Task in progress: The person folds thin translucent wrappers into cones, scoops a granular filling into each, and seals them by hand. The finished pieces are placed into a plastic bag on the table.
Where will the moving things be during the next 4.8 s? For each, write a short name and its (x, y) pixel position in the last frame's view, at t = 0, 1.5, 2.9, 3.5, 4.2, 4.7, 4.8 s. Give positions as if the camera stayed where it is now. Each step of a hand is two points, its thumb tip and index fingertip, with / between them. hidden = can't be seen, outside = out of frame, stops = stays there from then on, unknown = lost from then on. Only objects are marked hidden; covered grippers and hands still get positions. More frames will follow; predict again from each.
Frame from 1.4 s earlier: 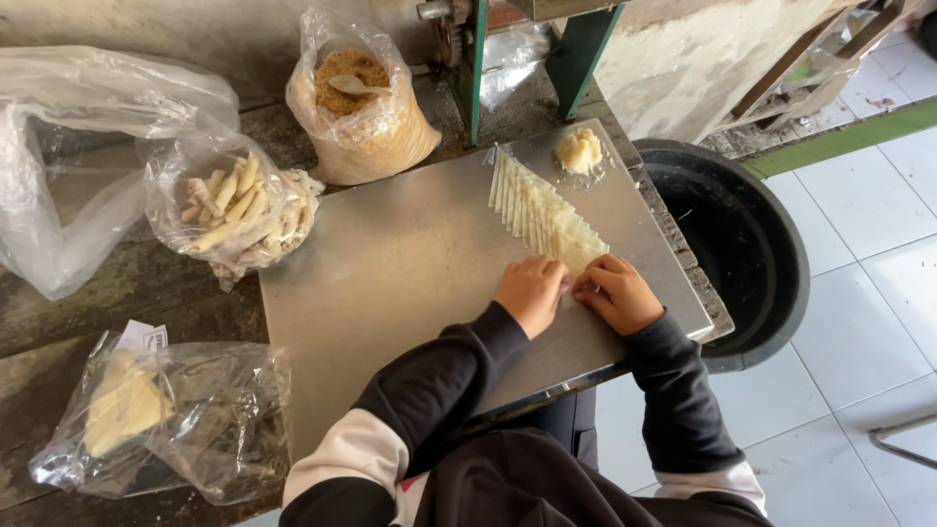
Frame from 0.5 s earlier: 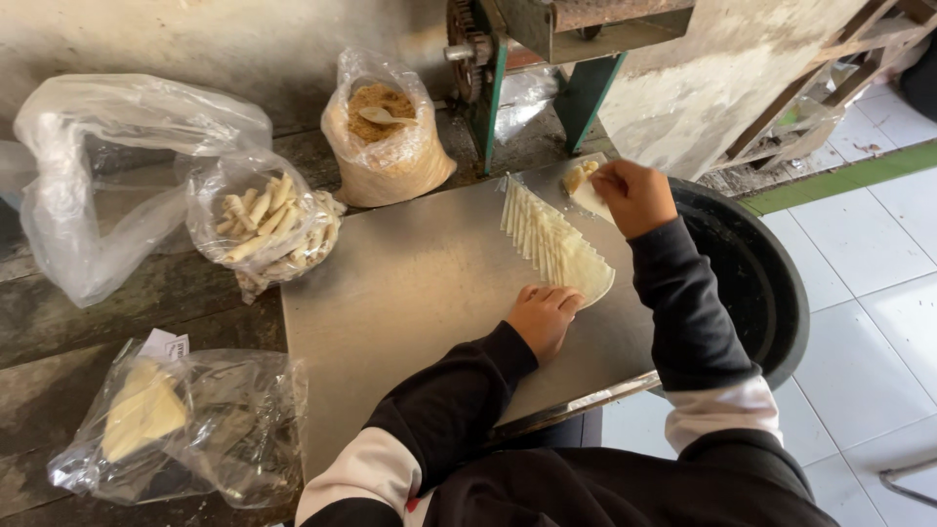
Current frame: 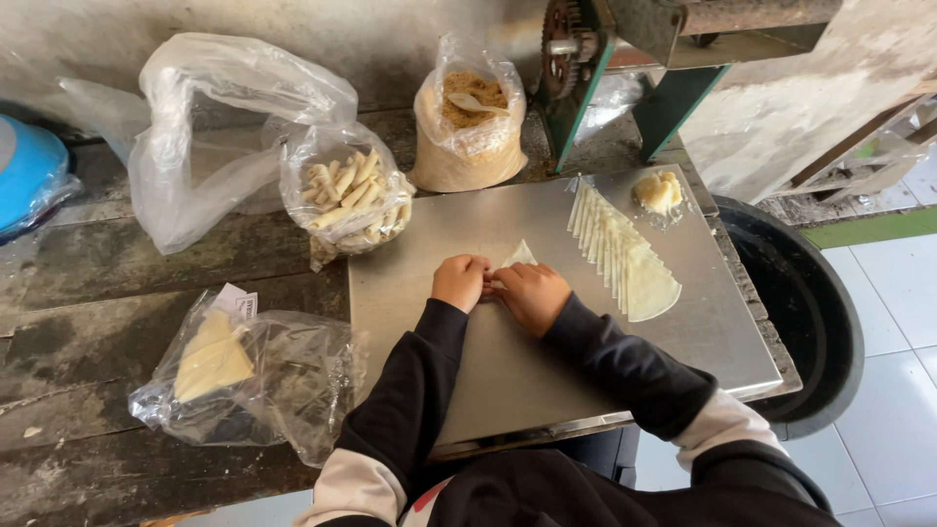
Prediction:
small translucent plastic spoon: (473, 104) (478, 89) (535, 272) (551, 282) (539, 288) (543, 161) (516, 91)
left hand: (480, 259)/(490, 265) (497, 280)/(487, 265) (493, 283)/(490, 267) (494, 281)/(489, 267) (495, 284)/(491, 267) (483, 275)/(489, 268) (484, 280)/(490, 268)
right hand: (498, 288)/(499, 277) (498, 64)/(493, 71) (576, 264)/(564, 267) (570, 281)/(561, 281) (580, 287)/(572, 288) (595, 169)/(577, 168) (557, 103)/(546, 93)

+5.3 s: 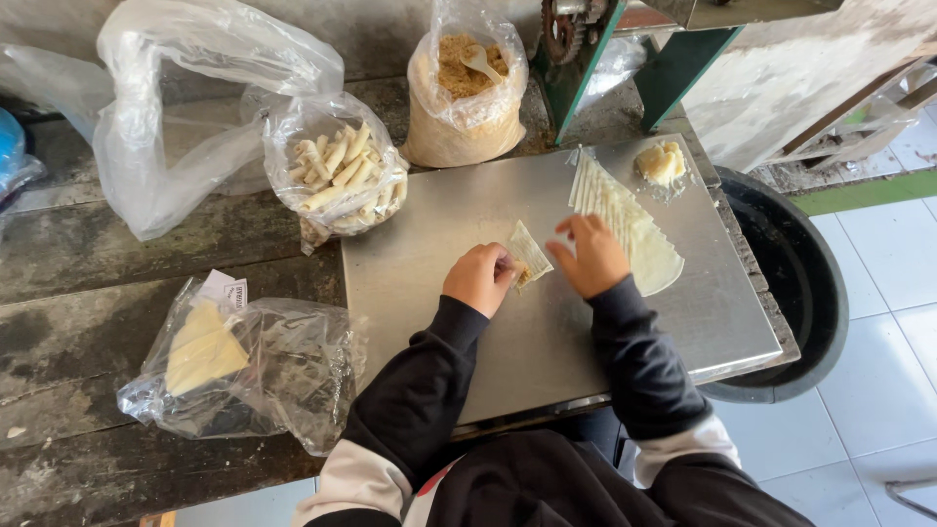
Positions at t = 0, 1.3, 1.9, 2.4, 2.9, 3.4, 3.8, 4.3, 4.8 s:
thin triangular pastry wrapper: (526, 256) (516, 242) (514, 243) (515, 243) (516, 247) (508, 245) (513, 217) hidden hidden
left hand: (514, 272)/(506, 264) (514, 265)/(504, 260) (508, 259)/(504, 255) (511, 257)/(506, 254) (509, 257)/(506, 255) (501, 235)/(490, 219) (511, 221)/(502, 213) (344, 141)/(325, 139) (261, 161)/(250, 144)
right hand: (549, 239)/(560, 228) (517, 262)/(519, 257) (519, 259)/(524, 255) (521, 258)/(527, 251) (519, 258)/(524, 249) (513, 231)/(528, 216) (526, 306)/(517, 311) (575, 181)/(579, 175) (673, 244)/(675, 240)

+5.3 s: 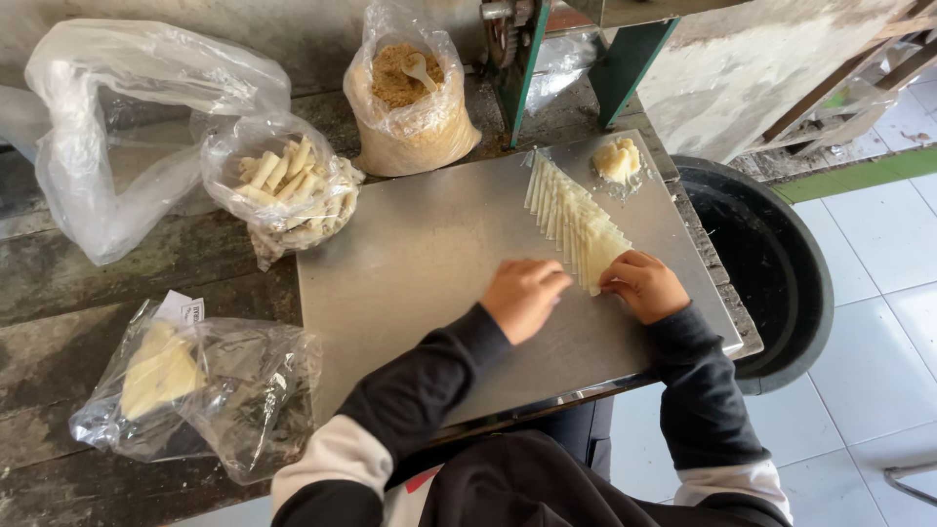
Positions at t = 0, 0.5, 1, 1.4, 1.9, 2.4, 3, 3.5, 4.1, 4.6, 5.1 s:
small translucent plastic spoon: (422, 73) (422, 73) (422, 73) (413, 65) (399, 48) (421, 64) (473, 169) (474, 243) (507, 243) (487, 192) (408, 79)
thin triangular pastry wrapper: (606, 261) (603, 196) (450, 242) (456, 233) (447, 234) (451, 241) stops
left hand: (555, 293)/(564, 278) (576, 307)/(585, 284) (440, 239)/(429, 222) (454, 249)/(437, 242) (449, 244)/(441, 240) (443, 253)/(434, 241) (436, 254)/(432, 243) (433, 254)/(432, 243) (436, 254)/(433, 244) (441, 249)/(435, 243) (443, 253)/(442, 239)
right hand: (606, 290)/(604, 281) (608, 176)/(606, 169) (456, 228)/(462, 214) (420, 80)/(441, 61) (390, 41)/(396, 37) (448, 31)/(440, 43) (519, 143)/(506, 152) (510, 228)/(501, 231) (526, 243)/(519, 245) (523, 197)/(518, 201) (456, 132)/(454, 111)

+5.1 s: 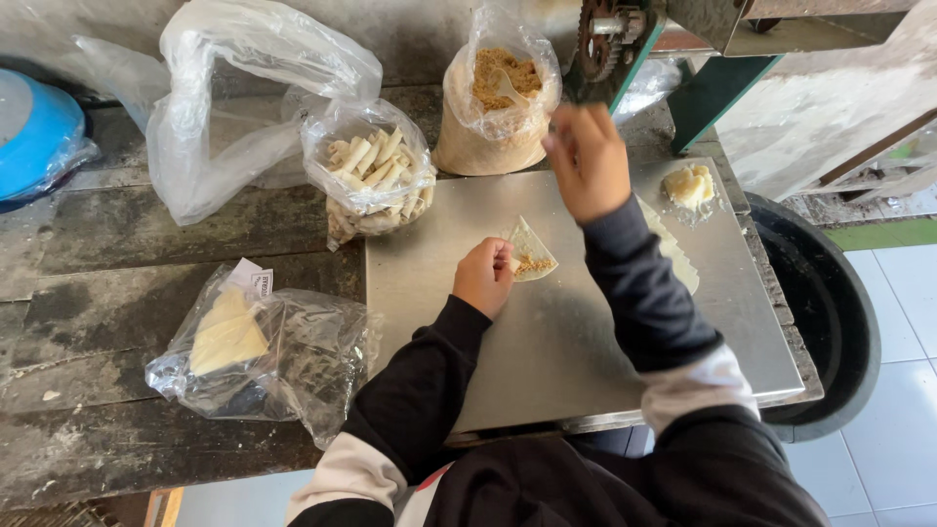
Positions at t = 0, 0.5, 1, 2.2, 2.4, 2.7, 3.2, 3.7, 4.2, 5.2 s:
thin triangular pastry wrapper: (529, 255) (526, 249) (522, 248) (519, 244) (520, 246) (518, 243) (519, 256) (515, 215) hidden hidden
left hand: (505, 262)/(507, 248) (520, 266)/(516, 258) (523, 281)/(520, 273) (511, 255)/(504, 252) (514, 264)/(507, 256) (512, 252)/(504, 248) (512, 265)/(505, 260) (513, 210)/(502, 199) (392, 149)/(390, 140) (639, 304)/(652, 284)
right hand: (548, 146)/(550, 126) (558, 261)/(558, 256) (534, 271)/(532, 257) (525, 250)/(533, 245) (528, 264)/(533, 254) (526, 247)/(534, 242) (530, 261)/(534, 255) (517, 185)/(532, 180) (668, 270)/(668, 264) (673, 273)/(671, 272)

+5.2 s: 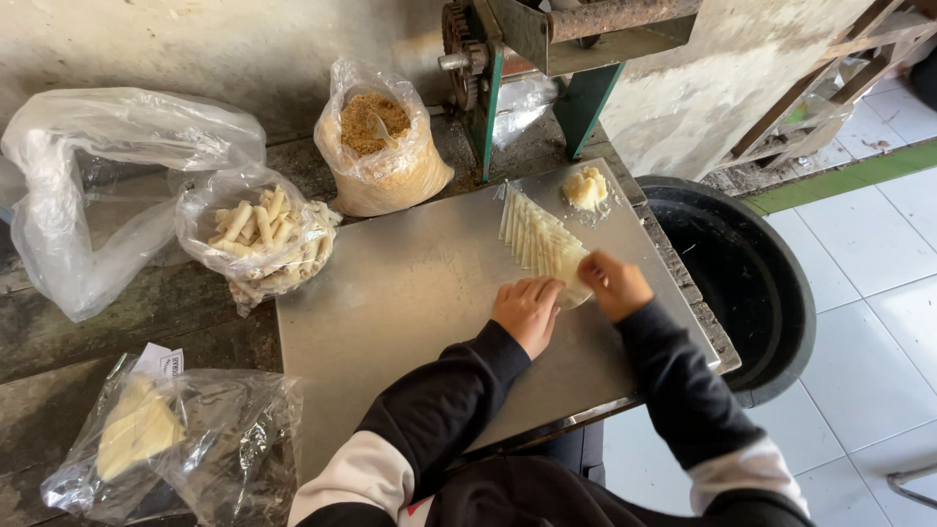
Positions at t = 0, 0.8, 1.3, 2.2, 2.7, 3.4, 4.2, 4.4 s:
small translucent plastic spoon: (382, 129) (382, 129) (372, 114) (396, 110) (432, 116) (457, 258) (461, 278) (474, 274)
thin triangular pastry wrapper: (574, 278) (425, 260) (437, 259) stops
left hand: (555, 307)/(561, 286) (426, 256)/(429, 268) (427, 268)/(419, 264) (424, 271)/(417, 262) (425, 275)/(419, 264) (423, 275)/(417, 263) (432, 278)/(416, 262) (437, 282)/(414, 259)
right hand: (585, 270)/(583, 269) (427, 258)/(427, 251) (367, 106)/(374, 93) (403, 87)/(399, 90) (473, 102)/(458, 105) (488, 249)/(480, 251) (496, 290)/(472, 286) (508, 289)/(485, 282)

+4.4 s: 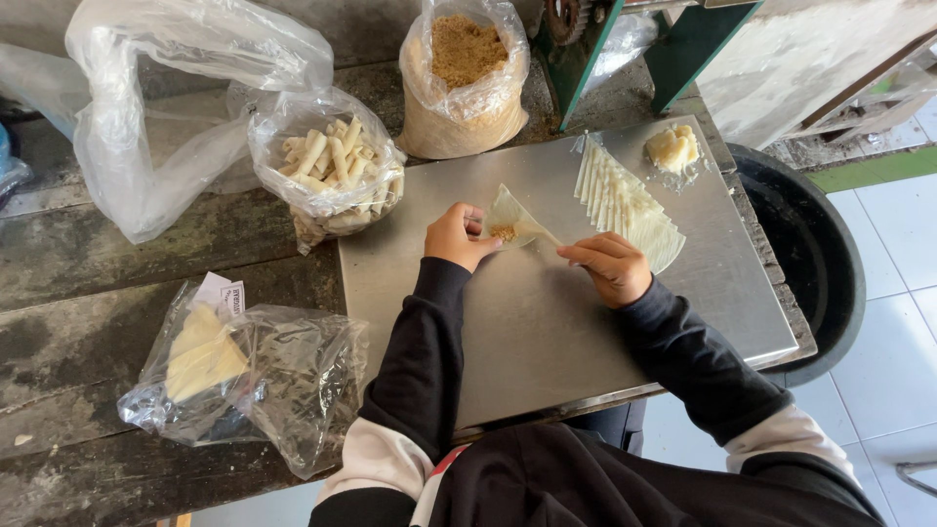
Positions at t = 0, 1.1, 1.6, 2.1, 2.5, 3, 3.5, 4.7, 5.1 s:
small translucent plastic spoon: (543, 237) (467, 70) stops
left hand: (500, 241)/(477, 215) (495, 231)/(490, 207) (501, 231)/(491, 211) (499, 229)/(493, 213) (499, 243)/(494, 234) (493, 223)/(485, 218) (491, 225)/(481, 220) (488, 218)/(484, 218) (482, 219)/(486, 214)
right hand: (583, 257)/(563, 247) (534, 216)/(546, 208) (533, 231)/(542, 224) (516, 237)/(515, 223) (512, 252)/(509, 234) (501, 228)/(511, 217) (501, 219)/(511, 214) (504, 214)/(509, 208) (515, 225)/(503, 212)

